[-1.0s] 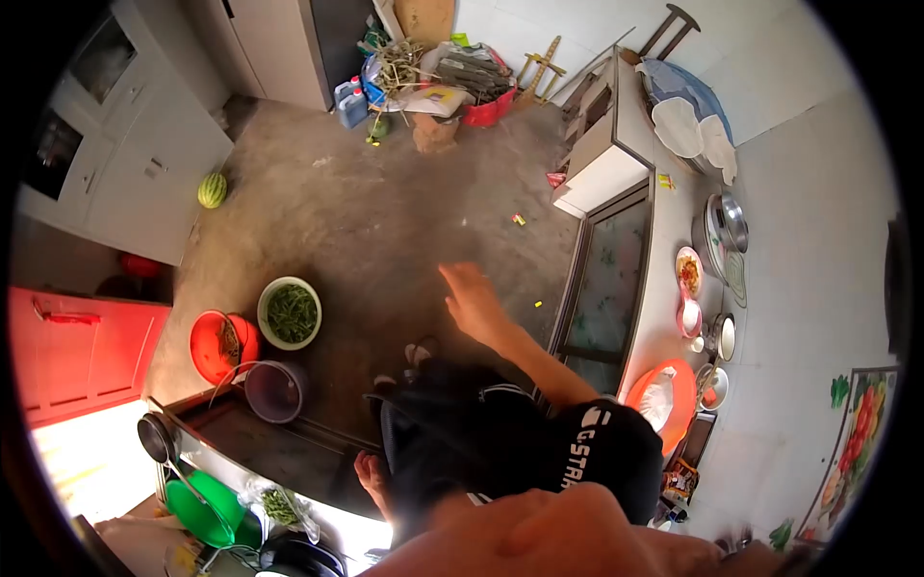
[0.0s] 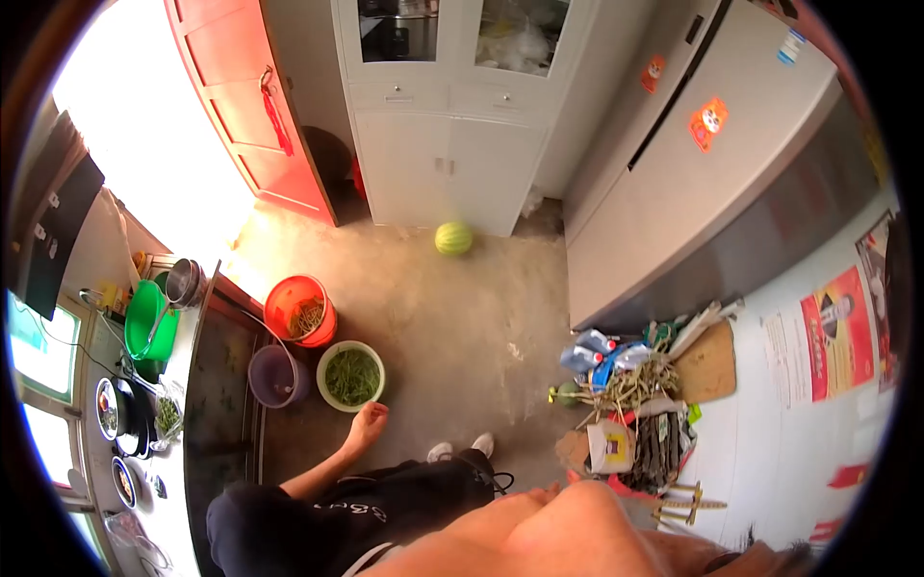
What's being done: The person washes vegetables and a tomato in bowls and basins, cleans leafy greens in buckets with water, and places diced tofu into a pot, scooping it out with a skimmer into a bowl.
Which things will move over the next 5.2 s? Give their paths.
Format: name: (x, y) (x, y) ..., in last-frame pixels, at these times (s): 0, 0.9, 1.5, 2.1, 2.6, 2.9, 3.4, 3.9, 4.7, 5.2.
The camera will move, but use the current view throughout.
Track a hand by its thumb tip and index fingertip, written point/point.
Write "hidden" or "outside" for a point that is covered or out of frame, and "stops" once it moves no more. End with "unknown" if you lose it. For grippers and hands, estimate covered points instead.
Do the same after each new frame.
left hand: (381, 416)/(383, 409) (417, 192)/(422, 189) outside outside outside (426, 117)/(420, 114) (424, 209)/(415, 213) (372, 295)/(366, 297) (298, 270)/(294, 270) (268, 199)/(264, 200)
right hand: (557, 485)/(571, 474) (542, 174)/(542, 164) (513, 122)/(513, 116) (523, 99)/(522, 93) (505, 88)/(503, 83) (488, 93)/(484, 88) (393, 121)/(386, 121) (316, 182)/(310, 188) (269, 169)/(269, 177) (241, 133)/(240, 140)

